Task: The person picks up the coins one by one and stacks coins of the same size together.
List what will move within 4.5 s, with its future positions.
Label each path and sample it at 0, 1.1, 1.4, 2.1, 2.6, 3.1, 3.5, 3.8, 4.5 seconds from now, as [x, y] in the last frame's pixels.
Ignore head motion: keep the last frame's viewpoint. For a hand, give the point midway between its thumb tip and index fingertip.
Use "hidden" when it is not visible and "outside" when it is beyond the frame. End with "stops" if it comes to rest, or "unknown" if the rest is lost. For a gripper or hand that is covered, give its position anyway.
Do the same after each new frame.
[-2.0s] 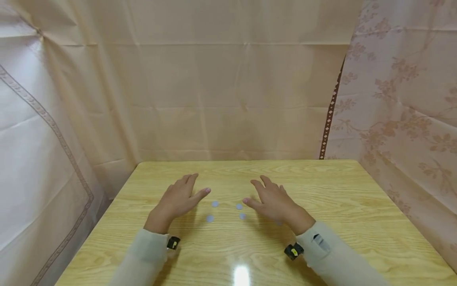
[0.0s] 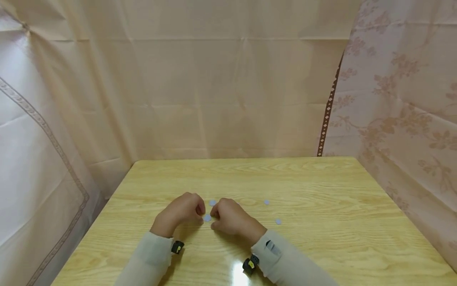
large silver coin: [207, 218] [208, 219] [207, 219] [209, 219] [219, 218] [225, 228] [225, 233] stops
left hand: [204, 218] [204, 218] [204, 218] [206, 219] [218, 220] [223, 231] [222, 236] stops
right hand: [214, 225] [211, 220] [211, 220] [211, 221] [221, 219] [227, 230] [227, 236] stops

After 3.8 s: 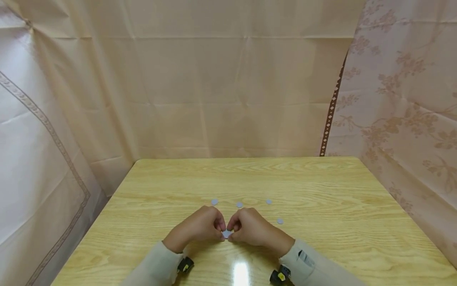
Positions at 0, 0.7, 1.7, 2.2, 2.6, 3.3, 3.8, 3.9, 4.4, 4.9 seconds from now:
left hand: [224, 235] [224, 236] [223, 235] [221, 234] [218, 212] [214, 191] [217, 200] [218, 200] [216, 203] [216, 204]

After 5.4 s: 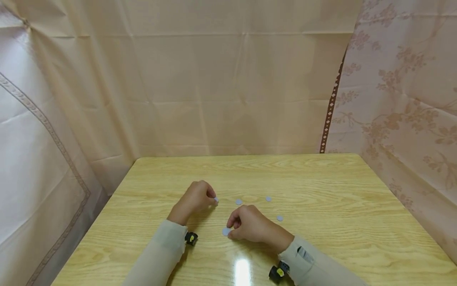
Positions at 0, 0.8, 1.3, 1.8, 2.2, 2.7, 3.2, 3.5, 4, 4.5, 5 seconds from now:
large silver coin: [216, 199] [217, 203] [220, 209] [224, 219] [225, 224] [225, 227] [225, 228] stops
left hand: [217, 201] [218, 205] [221, 210] [224, 221] [224, 227] [225, 229] [224, 231] [224, 230] [219, 229] stops

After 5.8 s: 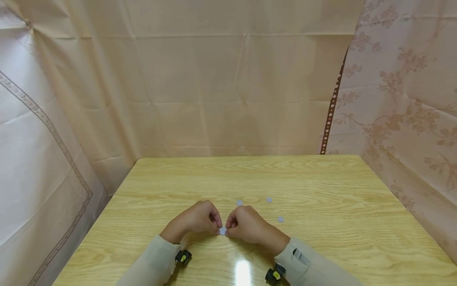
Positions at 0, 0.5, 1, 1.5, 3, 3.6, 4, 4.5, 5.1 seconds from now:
large silver coin: [223, 231] [213, 229] stops
left hand: [219, 231] [210, 228] stops
right hand: [227, 233] [217, 229] [213, 228] [214, 228] [240, 206] [243, 213] stops

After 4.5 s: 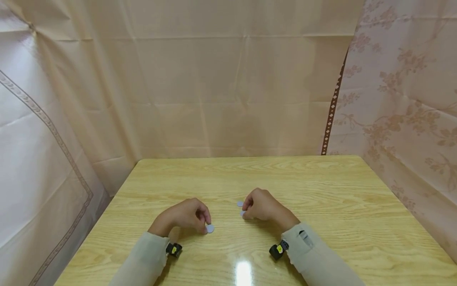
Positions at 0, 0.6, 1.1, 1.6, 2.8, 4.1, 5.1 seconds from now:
medium silver coin: [243, 213] [244, 213] [243, 213] [243, 214] [240, 215] [241, 225] [239, 229]
right hand: [244, 215] [245, 214] [244, 214] [244, 215] [241, 216] [243, 227] [240, 231]

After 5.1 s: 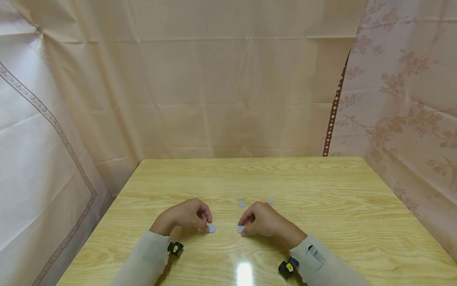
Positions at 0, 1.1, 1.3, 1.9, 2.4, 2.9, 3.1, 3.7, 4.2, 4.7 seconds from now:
left hand: [210, 227] [211, 224] [212, 223] [211, 227] [210, 229] [214, 221] [220, 215] [233, 207] [243, 204] [243, 206]

